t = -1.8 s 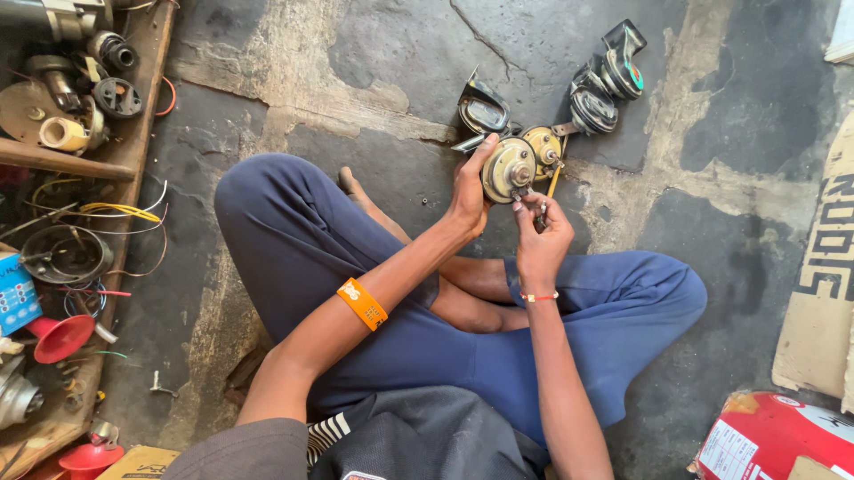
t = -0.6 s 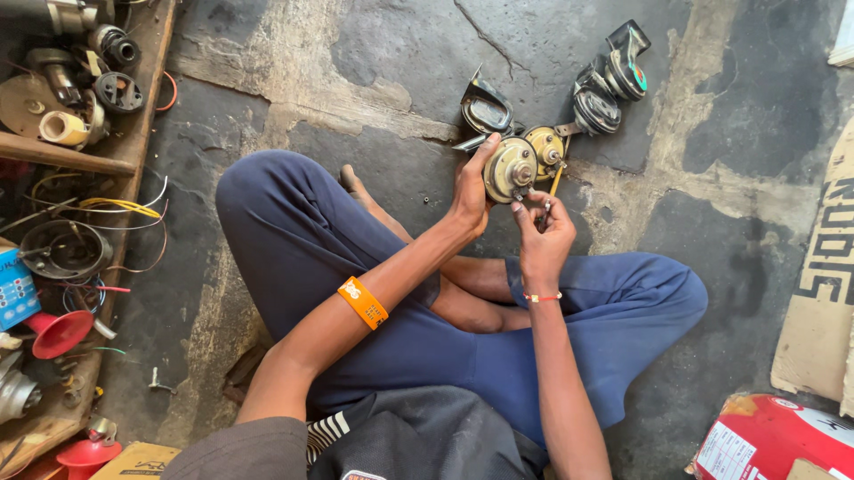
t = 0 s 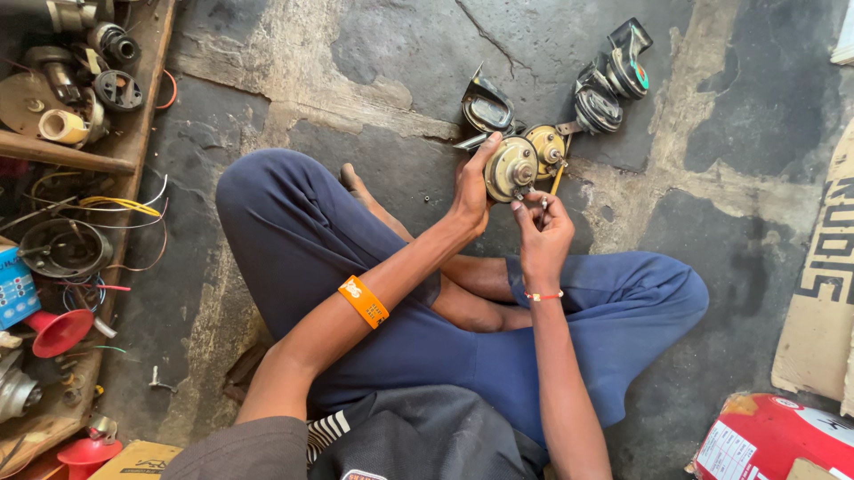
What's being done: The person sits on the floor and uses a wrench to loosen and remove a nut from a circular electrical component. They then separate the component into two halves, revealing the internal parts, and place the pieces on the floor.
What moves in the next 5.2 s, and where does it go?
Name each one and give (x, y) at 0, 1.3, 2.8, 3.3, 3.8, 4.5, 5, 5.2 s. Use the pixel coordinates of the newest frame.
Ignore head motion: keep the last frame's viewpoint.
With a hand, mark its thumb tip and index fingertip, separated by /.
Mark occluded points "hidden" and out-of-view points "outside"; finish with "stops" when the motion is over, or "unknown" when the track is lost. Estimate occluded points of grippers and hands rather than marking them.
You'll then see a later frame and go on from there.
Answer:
black horn body: (499, 171) (499, 171) (492, 157) (472, 131) (469, 128) (469, 135) (496, 164) (494, 176)
round metal horn cover: (512, 169) (513, 170) (501, 156) (481, 128) (476, 126) (485, 135) (510, 175) (512, 179)
small silver wrench: (542, 212) (538, 210) (470, 234) stops
left hand: (493, 138)/(512, 145) (491, 137)/(512, 146) (480, 125)/(499, 128) (449, 100)/(470, 93) (448, 96)/(469, 94) (462, 102)/(478, 106) (514, 136)/(513, 144) (513, 135)/(522, 152)
right hand: (515, 203)/(525, 199) (514, 201)/(522, 199) (533, 213)/(540, 203) (530, 216)/(529, 211) (491, 218)/(491, 210) (478, 202)/(477, 192) (518, 177)/(527, 187) (526, 179)/(532, 194)

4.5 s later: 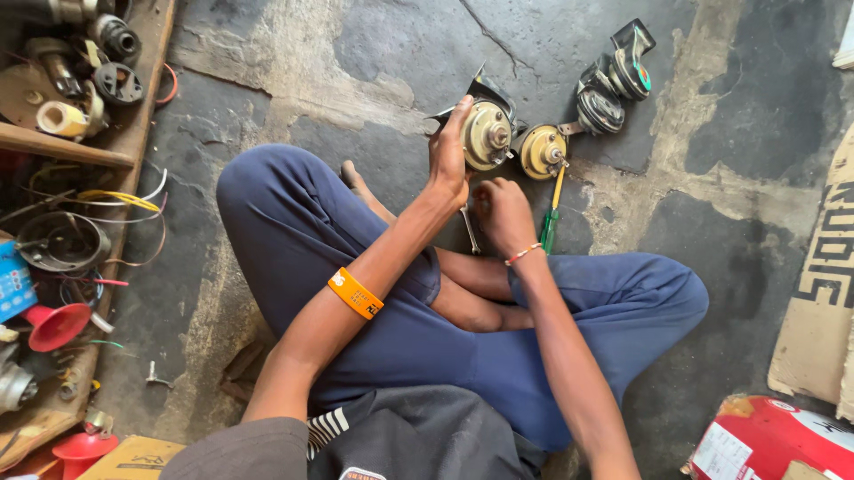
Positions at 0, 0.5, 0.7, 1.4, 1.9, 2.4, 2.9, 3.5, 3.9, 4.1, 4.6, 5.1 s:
black horn body: (470, 135) (497, 163) (494, 175) (503, 179) (515, 174) (509, 155) (494, 135) (503, 143) (518, 182) (518, 184) (517, 192) (511, 173)
round metal horn cover: (487, 135) (512, 175) (515, 179) (518, 173) (575, 192) (608, 202) (518, 203) stops
tan gasket ring: hidden hidden hidden hidden (530, 161) (528, 143) (514, 118) (521, 128) (538, 175) (558, 179) (529, 188) (573, 203)
metal diaphragm disc: hidden hidden hidden hidden (515, 174) (509, 155) (495, 134) (504, 141) (519, 180) (520, 182) (517, 191) (512, 173)
left hand: (464, 101)/(480, 105) (515, 136)/(514, 144) (515, 134)/(523, 152) (509, 128)/(531, 158) (504, 122)/(544, 146) (489, 102)/(538, 126) (467, 81)/(521, 100) (480, 87)/(533, 109) (517, 126)/(554, 158) (520, 126)/(553, 160) (522, 138)/(548, 166) (511, 121)/(530, 154)
right hand: (479, 201)/(477, 191) (519, 177)/(527, 187) (526, 179)/(532, 195) (544, 173)/(554, 192) (607, 205)/(570, 176) (598, 200)/(579, 199) (533, 192)/(536, 214) (565, 184)/(552, 202) (569, 170)/(562, 163) (589, 181)/(586, 176) (557, 185)/(555, 177) (594, 197)/(592, 196)

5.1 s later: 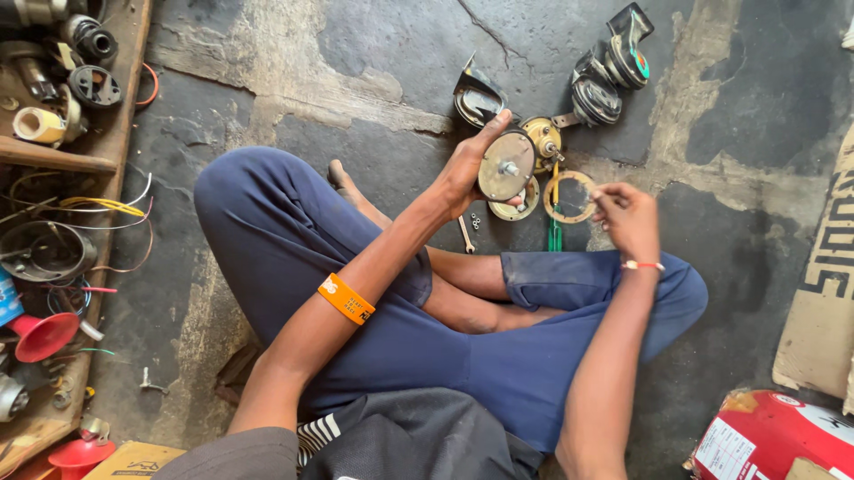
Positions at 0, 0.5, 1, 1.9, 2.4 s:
black horn body: (506, 167) (510, 146) (498, 148) (498, 159) (402, 129)
metal diaphragm disc: (507, 167) (521, 167) (551, 173) (568, 169) (490, 172)
left hand: (504, 113)/(526, 147) (530, 145)/(532, 147) (480, 92)/(518, 131) (483, 100)/(511, 130) (430, 106)/(405, 103)
right hand: (593, 189)/(592, 188) (515, 178)/(516, 192) (552, 182)/(535, 183) (569, 184)/(565, 203) (494, 178)/(508, 191)

